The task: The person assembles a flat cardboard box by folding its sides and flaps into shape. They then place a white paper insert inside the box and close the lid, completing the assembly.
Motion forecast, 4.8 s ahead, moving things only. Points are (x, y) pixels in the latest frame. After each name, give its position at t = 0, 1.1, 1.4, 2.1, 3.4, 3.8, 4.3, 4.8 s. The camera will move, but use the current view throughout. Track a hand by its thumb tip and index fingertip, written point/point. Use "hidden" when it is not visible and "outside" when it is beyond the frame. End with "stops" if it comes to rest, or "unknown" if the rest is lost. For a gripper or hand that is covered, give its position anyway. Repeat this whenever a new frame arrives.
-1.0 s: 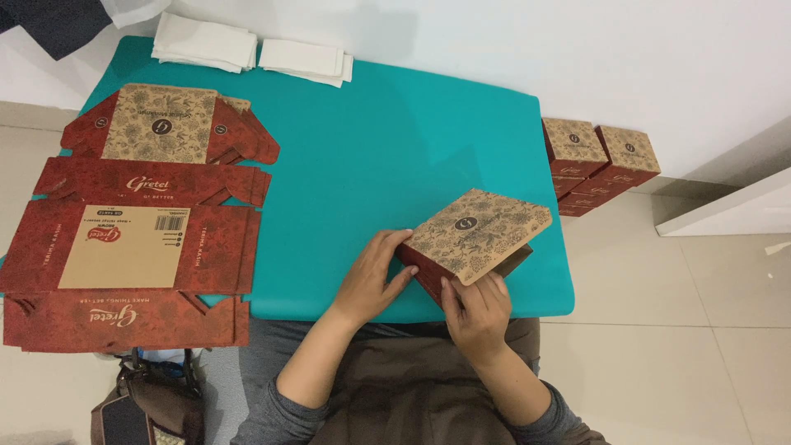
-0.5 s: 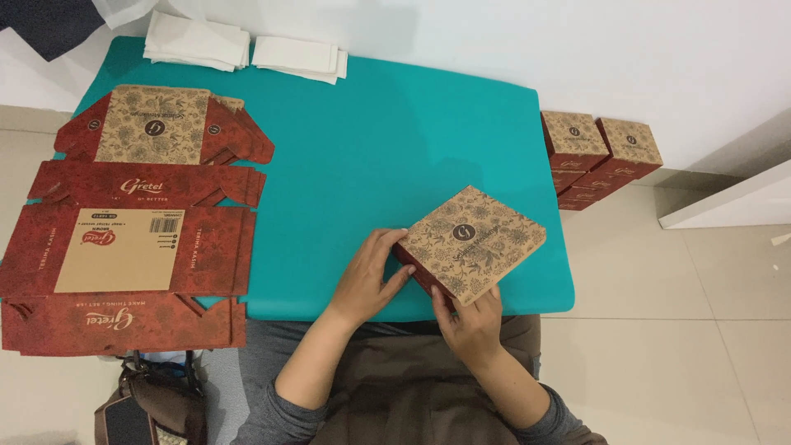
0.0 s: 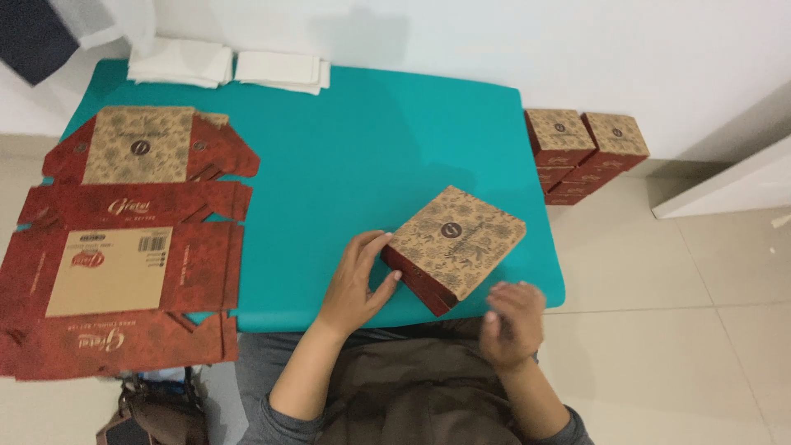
red cardboard box with floral tan lid: (454, 247) (429, 234) (422, 232) (419, 234) stops
left hand: (397, 272)/(393, 236) (385, 277)/(376, 237) (388, 272)/(379, 232) (381, 265)/(372, 227) (370, 270)/(383, 255) (372, 274)/(384, 257) (373, 279)/(382, 260) (375, 280)/(352, 234)
right hand: (493, 312)/(488, 303) (475, 263)/(483, 229) (462, 247)/(466, 222) (455, 244)/(456, 222) (468, 265)/(457, 250) (466, 265)/(455, 251) (463, 271)/(453, 255) (461, 277)/(474, 241)

